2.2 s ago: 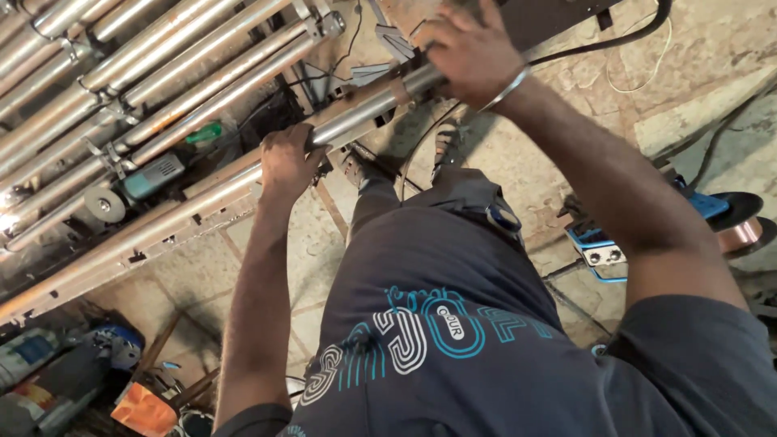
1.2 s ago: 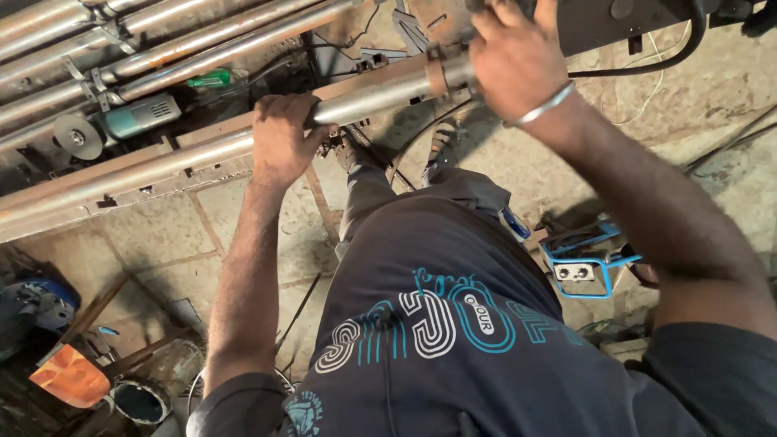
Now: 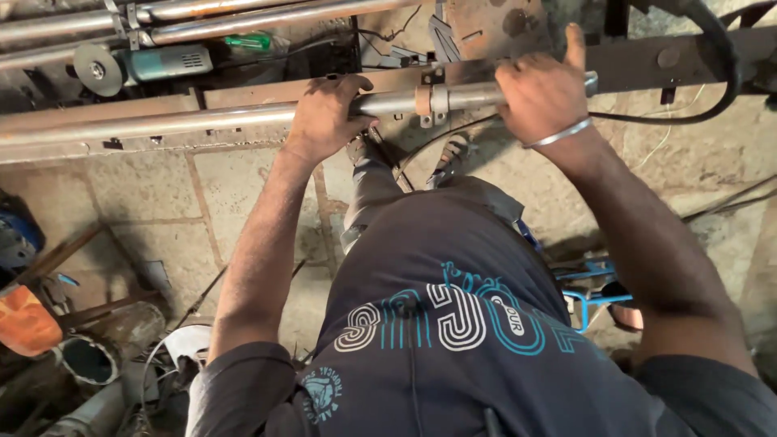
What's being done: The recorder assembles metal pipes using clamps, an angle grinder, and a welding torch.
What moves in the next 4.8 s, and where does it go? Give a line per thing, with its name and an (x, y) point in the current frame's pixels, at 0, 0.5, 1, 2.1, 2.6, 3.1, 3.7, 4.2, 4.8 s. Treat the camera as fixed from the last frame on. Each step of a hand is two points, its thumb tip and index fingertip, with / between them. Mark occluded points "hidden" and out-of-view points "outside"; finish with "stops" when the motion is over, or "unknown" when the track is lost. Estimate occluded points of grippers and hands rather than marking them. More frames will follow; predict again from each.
long steel pipe: (231, 119) (236, 143) (259, 115) (230, 122) hidden hidden (21, 105) (241, 105) (249, 114)
metal ring clamp: hidden hidden hidden hidden hidden hidden (253, 86) (602, 89) (557, 83)
ring clamp with long tabs: hidden hidden hidden hidden hidden hidden (247, 51) (393, 71) (413, 95)
left hand: (375, 123)/(365, 84) (397, 139)/(379, 104) unknown
right hand: (505, 100)/(511, 80) (494, 136)/(503, 109) (536, 113)/(566, 93) (539, 123)/(556, 78) unknown

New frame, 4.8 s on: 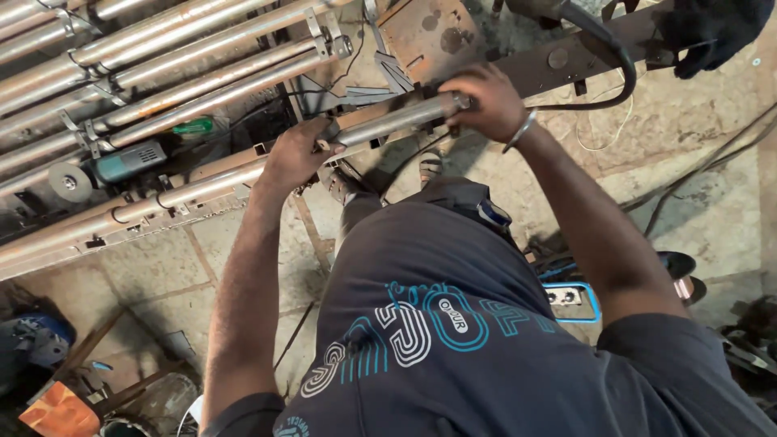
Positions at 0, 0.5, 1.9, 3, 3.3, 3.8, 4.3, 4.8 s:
long steel pipe: (188, 194) (177, 200) (211, 201) (149, 206) (149, 206) (189, 189) (184, 199) (165, 200)
metal ring clamp: (459, 102) hidden (88, 250) hidden hidden hidden hidden hidden
ring clamp with long tabs: (328, 144) (319, 149) hidden (347, 146) (391, 179) (450, 102) (447, 109) (373, 129)
left hand: (344, 150)/(330, 128) (337, 155)/(317, 143) (84, 254)/(75, 242) (307, 147)/(357, 136) (360, 149)/(395, 172) (342, 149)/(324, 123) (339, 159)/(322, 135) (338, 156)/(319, 130)
right hand: (448, 124)/(444, 89) (403, 128)/(400, 111) (484, 130)/(498, 116) (364, 181)/(360, 130) (400, 202)/(383, 160) (451, 118)/(449, 82) (445, 130)/(440, 95) (382, 143)/(367, 107)

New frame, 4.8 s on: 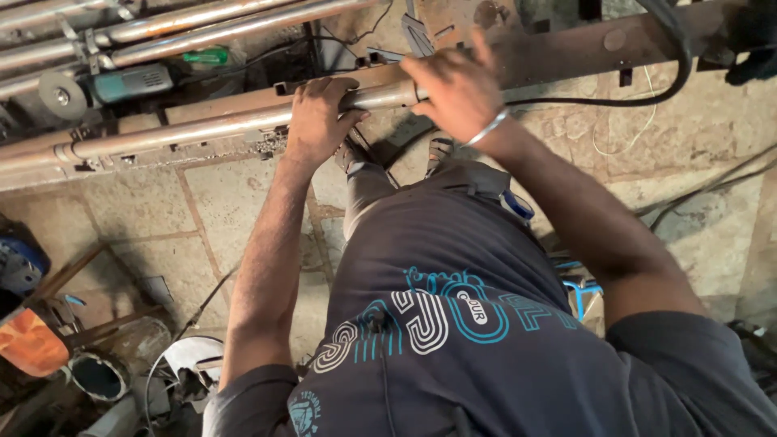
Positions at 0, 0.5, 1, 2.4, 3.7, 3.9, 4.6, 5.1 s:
long steel pipe: (176, 134) (129, 165) (64, 214) (96, 243) (96, 234) (100, 233) (105, 224) (108, 223)
ring clamp with long tabs: (410, 92) (385, 128) (306, 205) (292, 268) (352, 271) (356, 269) (387, 258) (392, 255)
left hand: (368, 116)/(352, 85) (334, 157)/(323, 116) (253, 239)/(231, 184) (336, 288)/(296, 227) (346, 302)/(304, 226) (347, 297)/(306, 223) (348, 283)/(308, 207) (348, 284)/(309, 210)
right hand: (417, 109)/(410, 66) (461, 115)/(445, 91) (371, 195)/(334, 177) (357, 238)/(327, 228) (421, 240)/(384, 222) (427, 239)/(390, 226) (455, 226)/(408, 197) (421, 293)/(437, 198)

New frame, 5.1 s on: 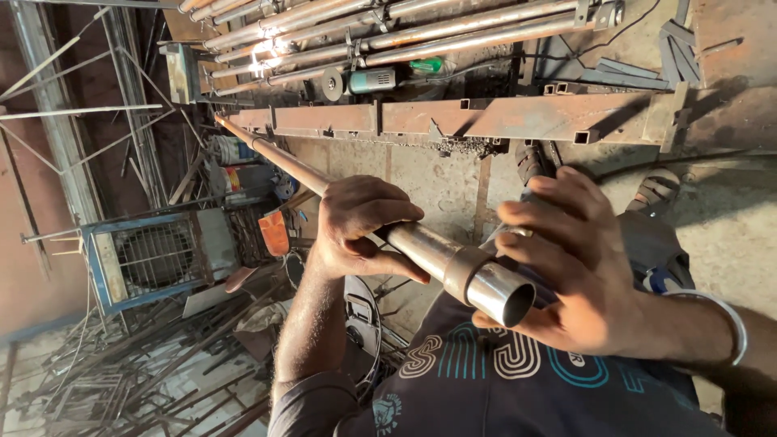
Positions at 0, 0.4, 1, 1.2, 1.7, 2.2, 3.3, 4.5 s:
long steel pipe: (310, 178) (305, 178) (307, 182) (310, 183) (319, 187) (355, 155) (384, 126) (374, 123)
ring clamp with long tabs: (466, 274) (477, 287) (491, 296) (482, 283) (495, 271) (595, 186) (638, 121) hidden
left hand: (426, 281)/(415, 212) (424, 282)/(411, 215) (425, 284)/(413, 216) (429, 282)/(418, 217) (445, 274)/(432, 213) (542, 203)/(522, 161) (483, 132)/(465, 106) (383, 117)/(404, 122)
right hand: (473, 316)/(509, 242) (478, 313)/(491, 256) (499, 335)/(511, 265) (487, 315)/(502, 261) (487, 305)/(507, 247) (632, 247)/(722, 182) (645, 148)/(651, 94) unknown

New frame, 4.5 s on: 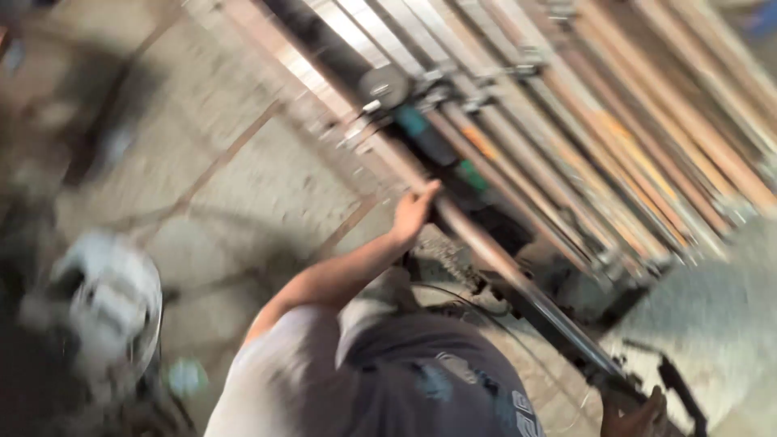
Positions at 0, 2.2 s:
left hand: (434, 184)/(437, 200) outside

